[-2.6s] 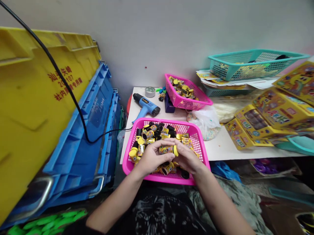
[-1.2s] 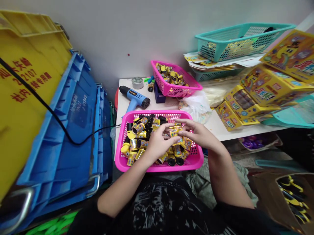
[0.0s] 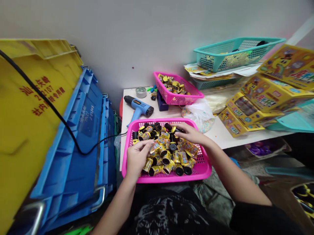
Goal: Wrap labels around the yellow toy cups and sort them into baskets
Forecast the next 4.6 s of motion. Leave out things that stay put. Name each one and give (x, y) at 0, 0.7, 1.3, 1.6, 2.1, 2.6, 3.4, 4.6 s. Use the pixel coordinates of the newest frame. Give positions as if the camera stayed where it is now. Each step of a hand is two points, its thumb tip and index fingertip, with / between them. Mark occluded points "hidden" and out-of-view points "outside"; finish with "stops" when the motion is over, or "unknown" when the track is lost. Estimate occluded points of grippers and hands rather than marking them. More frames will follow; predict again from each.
yellow printed label sleeve: (154, 148) (160, 145) (161, 151) (164, 152) (162, 152) hidden hidden hidden
black toy cup with yellow lid: (176, 133) (170, 143) (165, 151) (166, 152) (165, 152) hidden hidden hidden
yellow printed label sleeve: hidden hidden hidden hidden hidden hidden (165, 140) (162, 147)
left hand: (153, 141)/(154, 141) (158, 139)/(160, 140) (172, 157)/(168, 146) (176, 158)/(172, 147) (167, 154)/(167, 149) (164, 155)/(167, 148) (166, 143)/(162, 136) (160, 145)/(162, 142)
right hand: (175, 134)/(171, 128) (171, 147)/(168, 140) (172, 146)/(160, 142) (173, 150)/(165, 144) (171, 154)/(163, 145) (185, 141)/(186, 141) (167, 137)/(164, 133) (173, 151)/(169, 144)

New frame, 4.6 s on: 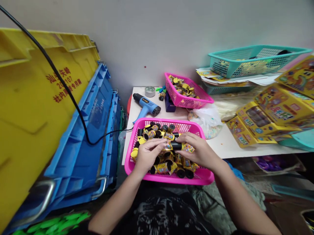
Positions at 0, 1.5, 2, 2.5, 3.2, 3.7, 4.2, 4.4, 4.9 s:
yellow printed label sleeve: hidden hidden (179, 143) (161, 140) (163, 141) (166, 143) (165, 146) stops
black toy cup with yellow lid: hidden hidden hidden hidden (184, 133) (175, 142) (169, 146) stops
left hand: (165, 144)/(167, 142) (171, 161)/(174, 152) (180, 148)/(180, 137) (160, 139)/(159, 134) (159, 139)/(161, 138) (162, 141)/(163, 138) (173, 152)/(170, 142) (175, 154)/(173, 144) (168, 147)/(169, 142)
right hand: (178, 152)/(175, 144) (188, 143)/(189, 142) (180, 147)/(181, 144) (177, 136)/(174, 131) (187, 136)/(186, 128) (176, 145)/(175, 138) (178, 143)/(166, 141) (179, 146)/(169, 144) (195, 133)/(187, 135)

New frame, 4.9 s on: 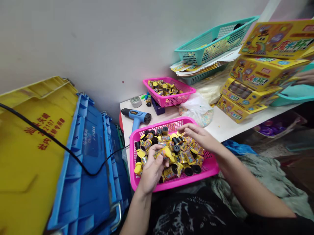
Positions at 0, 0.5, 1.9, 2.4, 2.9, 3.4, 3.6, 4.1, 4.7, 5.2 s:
yellow printed label sleeve: hidden hidden (153, 147) (158, 147) (159, 154) (159, 156) (162, 159) (163, 162) (163, 160) hidden
black toy cup with yellow lid: hidden hidden (174, 129) (168, 145) (163, 152) (162, 155) (165, 158) (166, 162) (165, 160) hidden
left hand: (162, 154)/(163, 148) (161, 154)/(162, 150) (149, 146)/(151, 143) (153, 147)/(155, 143) (167, 156)/(163, 145) (169, 159)/(165, 149) (173, 163)/(168, 153) (172, 164)/(169, 155) (175, 168)/(170, 156) (171, 165)/(168, 153)
right hand: (183, 130)/(178, 134) (190, 139)/(192, 141) (172, 135)/(169, 130) (169, 151)/(167, 141) (170, 144)/(160, 141) (169, 153)/(163, 149) (171, 154)/(160, 149) (172, 159)/(159, 151) (172, 166)/(161, 153) (185, 143)/(189, 143)

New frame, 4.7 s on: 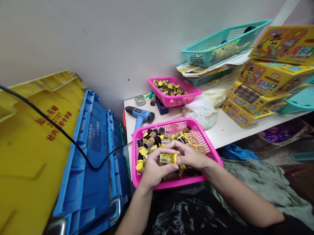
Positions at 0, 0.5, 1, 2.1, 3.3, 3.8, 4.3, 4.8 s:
yellow printed label sleeve: hidden hidden (178, 139) (165, 149) (164, 155) hidden hidden hidden
black toy cup with yellow lid: hidden hidden hidden (175, 142) (168, 155) hidden hidden hidden
yellow printed label sleeve: hidden hidden hidden hidden hidden (187, 140) (169, 143) (163, 146)
left hand: (179, 166)/(174, 155) (174, 164)/(171, 152) (180, 147)/(174, 133) (162, 148)/(165, 146) (167, 157)/(168, 149) (171, 151)/(172, 146) (164, 144)/(163, 144) (161, 144)/(161, 141)
right hand: (176, 164)/(164, 151) (188, 144)/(192, 144) (180, 143)/(185, 146) (178, 142)/(175, 136) (191, 129)/(182, 133) (186, 139)/(192, 143) (175, 143)/(174, 135) (186, 149)/(184, 148)

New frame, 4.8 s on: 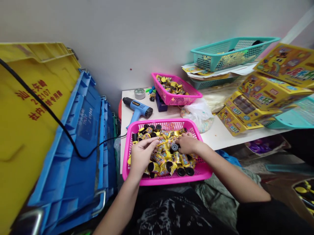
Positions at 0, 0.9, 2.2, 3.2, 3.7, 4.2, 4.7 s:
yellow printed label sleeve: (160, 142) (161, 143) (157, 146) (161, 145) (162, 147) (160, 152) (163, 155)
plain black toy cup: hidden (176, 133) hidden (299, 110) stops
black toy cup with yellow lid: hidden hidden hidden (179, 137) (171, 146) (164, 151) (165, 155)
left hand: (158, 140)/(158, 137) (157, 142)/(157, 140) (154, 145)/(152, 142) (157, 144)/(157, 143) (158, 145)/(159, 143) (168, 157)/(166, 145) (173, 160)/(171, 149)
right hand: (180, 149)/(177, 147) (178, 135)/(175, 126) outside (181, 143)/(177, 130) (173, 151)/(171, 142) (173, 146)/(161, 142) (171, 153)/(165, 147)

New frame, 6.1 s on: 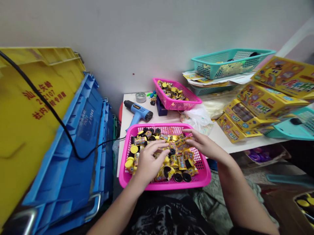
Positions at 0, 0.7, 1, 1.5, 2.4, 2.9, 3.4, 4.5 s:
yellow printed label sleeve: (181, 142) (163, 145) (164, 147) (164, 151) (164, 157) (167, 158) (152, 153) hidden
black toy cup with yellow lid: hidden hidden hidden (177, 144) (167, 158) (170, 158) (154, 153) hidden
left hand: (168, 150)/(169, 144) (166, 145)/(161, 137) (161, 146)/(161, 147) (161, 150)/(164, 148) (173, 162)/(172, 154) (176, 166)/(172, 154) (161, 156)/(161, 149) (166, 144)/(165, 141)
right hand: (186, 141)/(181, 131) (184, 141)/(184, 141) (179, 147)/(178, 140) (178, 148)/(177, 139) (179, 148)/(166, 151) (178, 156)/(171, 147) (190, 150)/(190, 148) (181, 156)/(178, 154)

